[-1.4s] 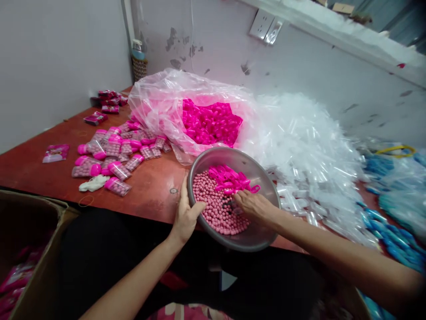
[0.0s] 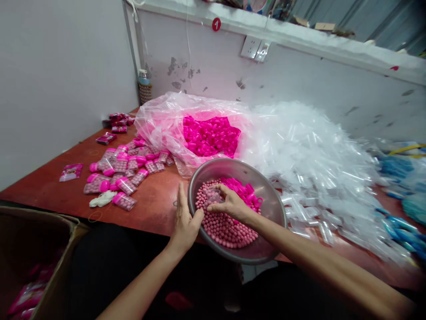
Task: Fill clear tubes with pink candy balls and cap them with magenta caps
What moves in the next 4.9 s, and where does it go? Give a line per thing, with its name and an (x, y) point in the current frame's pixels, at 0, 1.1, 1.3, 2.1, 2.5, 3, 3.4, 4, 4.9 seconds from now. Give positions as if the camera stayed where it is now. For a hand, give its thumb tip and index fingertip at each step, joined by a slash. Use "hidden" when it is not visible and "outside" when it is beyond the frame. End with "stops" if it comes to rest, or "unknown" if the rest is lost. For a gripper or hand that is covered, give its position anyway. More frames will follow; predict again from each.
clear plastic tube: (213, 196) (227, 187) (224, 190) (226, 195) (227, 197) (226, 195) (228, 201) (226, 195) (227, 197)
left hand: (199, 209)/(182, 183) (225, 187)/(226, 184) (223, 184)/(224, 180) (211, 186)/(215, 177) (233, 202)/(234, 200) (233, 207)/(233, 192) (228, 210)/(234, 204) (233, 203)/(235, 200) (235, 204)/(234, 194)
right hand: (209, 207)/(210, 189) (224, 194)/(221, 190) (230, 199)/(223, 197) (217, 216)/(216, 212) (233, 206)/(232, 200) (234, 238)/(233, 239) (242, 199)/(239, 201) (246, 209)/(241, 207) (242, 204)/(240, 204)

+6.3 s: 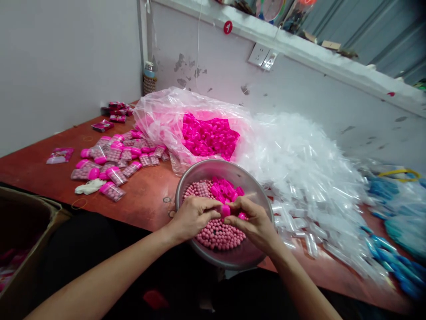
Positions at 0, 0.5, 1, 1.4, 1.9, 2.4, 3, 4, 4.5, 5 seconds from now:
clear plastic tube: (216, 211) (213, 204) (217, 213) (210, 190) hidden hidden hidden hidden hidden hidden
clear plastic tube: hidden hidden hidden hidden (196, 208) (194, 206) (203, 202) (206, 221) (221, 207) (223, 202)
magenta cap: (226, 211) (230, 198) (231, 213) (219, 186) hidden hidden hidden hidden hidden hidden
left hand: (221, 212)/(227, 213) (222, 201)/(228, 194) (227, 212)/(236, 206) (211, 185)/(216, 176) (187, 169)/(189, 160) (193, 184)/(198, 176) (198, 187)/(203, 180) (201, 193)/(203, 185) (221, 209)/(227, 209) (224, 206)/(227, 205)
right hand: (226, 216)/(229, 215) (242, 213)/(236, 196) (232, 210)/(221, 205) (234, 189)/(220, 189) (207, 213)/(207, 209) (194, 215)/(199, 203) (207, 205)/(201, 204) (204, 229)/(199, 220) (223, 216)/(222, 204) (239, 219)/(238, 218)

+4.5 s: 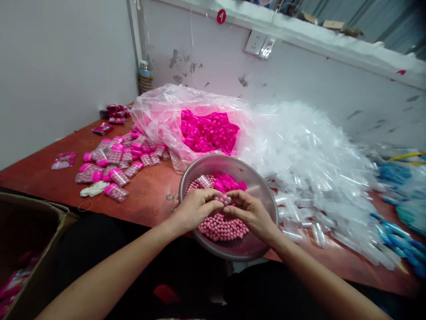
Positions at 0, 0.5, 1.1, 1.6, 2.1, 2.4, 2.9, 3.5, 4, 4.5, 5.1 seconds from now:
clear plastic tube: (223, 201) (224, 196) (218, 186) (221, 194) (216, 198) (216, 204) (215, 194) (211, 193) (185, 176) (164, 163) (164, 163)
magenta cap: hidden hidden (228, 202) (231, 195) (225, 196) (223, 202) (234, 190) (219, 188) (183, 171) (160, 159) (160, 159)
left hand: (223, 203)/(230, 202) (226, 200)/(229, 199) (222, 190)/(223, 182) (227, 198)/(231, 193) (222, 199)/(229, 194) (220, 203)/(229, 200) (221, 194)/(224, 188) (212, 190)/(218, 182) (173, 157)/(170, 144) (197, 176)/(200, 163) (210, 180)/(208, 175)
right hand: (226, 210)/(224, 198) (242, 212)/(241, 211) (233, 202)/(232, 203) (236, 197)/(232, 190) (231, 201)/(221, 191) (235, 207)/(219, 195) (248, 198)/(237, 190) (223, 183)/(213, 186) (204, 185)/(206, 180) (206, 181)/(202, 174) (209, 199)/(209, 198)

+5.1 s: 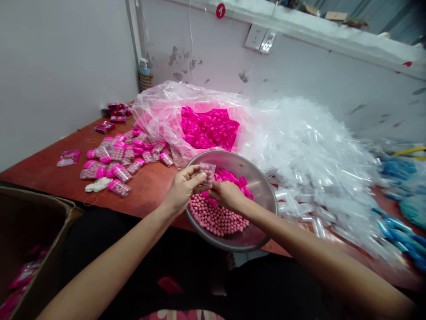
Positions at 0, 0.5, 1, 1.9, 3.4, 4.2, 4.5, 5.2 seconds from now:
clear plastic tube: (206, 174) (204, 175) (213, 183) (212, 186) hidden hidden hidden hidden
clear plastic tube: hidden hidden hidden hidden (296, 225) (302, 239) (297, 249) hidden
magenta cap: (210, 199) (220, 183) (223, 182) (222, 183) hidden hidden hidden hidden
left hand: (209, 174)/(208, 169) (209, 174)/(212, 170) (219, 184)/(222, 178) (216, 186)/(223, 180) (192, 142)/(189, 130) (287, 259)/(322, 255) (290, 254)/(292, 243) (202, 203)/(207, 195)
right hand: (209, 194)/(209, 193) (220, 177)/(213, 174) (228, 187)/(225, 175) (232, 197)/(225, 178) (300, 217)/(295, 214) (304, 243)/(293, 236) (348, 298)/(313, 245) (248, 203)/(246, 206)

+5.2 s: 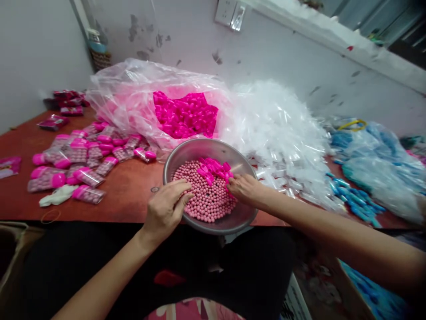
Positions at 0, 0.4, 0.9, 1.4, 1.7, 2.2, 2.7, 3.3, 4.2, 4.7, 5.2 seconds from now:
clear plastic tube: hidden hidden (205, 187) (214, 184) (208, 176) (211, 181) (212, 181) (210, 192) (206, 190) (193, 178) (175, 174)
magenta cap: hidden hidden hidden (217, 197) (217, 197) (216, 191) (222, 182) (219, 189) (219, 188) (206, 171) (181, 171)
left hand: (189, 195)/(193, 187) (185, 195)/(194, 185) (203, 192)/(212, 180) (216, 191)/(221, 186) (213, 181)/(212, 175) (212, 183)/(216, 181) (212, 184)/(216, 187) (212, 191)/(220, 191) (216, 191)/(221, 183) (206, 176)/(203, 165) unknown
right hand: (233, 187)/(232, 190) (206, 203)/(203, 203) (212, 200)/(206, 181) (222, 190)/(216, 183) (227, 190)/(229, 192) (218, 194)/(215, 191) (225, 179)/(219, 173) (226, 195)/(215, 181) (230, 184)/(217, 178) (251, 182)/(233, 172) (290, 195)/(296, 194)

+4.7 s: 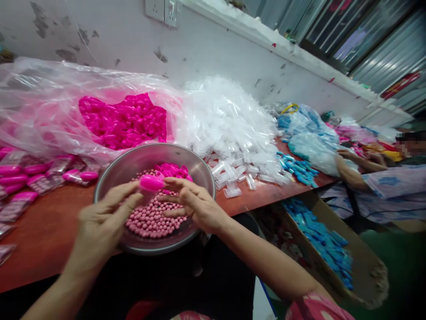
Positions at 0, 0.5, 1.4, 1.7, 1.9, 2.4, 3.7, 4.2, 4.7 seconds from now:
clear plastic tube: (143, 192) (117, 194) (51, 199) stops
clear plastic tube: hidden (252, 180) (186, 215) (172, 222) (155, 221) (156, 199) (145, 194) (153, 198) (149, 208)
clear plastic tube: hidden hidden (141, 182) (135, 197) stops
magenta cap: (152, 182) (121, 190) (49, 209) stops
magenta cap: hidden hidden hidden hidden hidden hidden (176, 183) (167, 190) (160, 201)
right hand: (182, 189)/(169, 181) (248, 182)/(254, 179) (191, 214)/(189, 210) (171, 218)/(172, 217) (157, 223)/(153, 218) (163, 206)/(158, 189) (170, 191)/(177, 186) (166, 193)/(170, 184) (162, 207)/(166, 204)

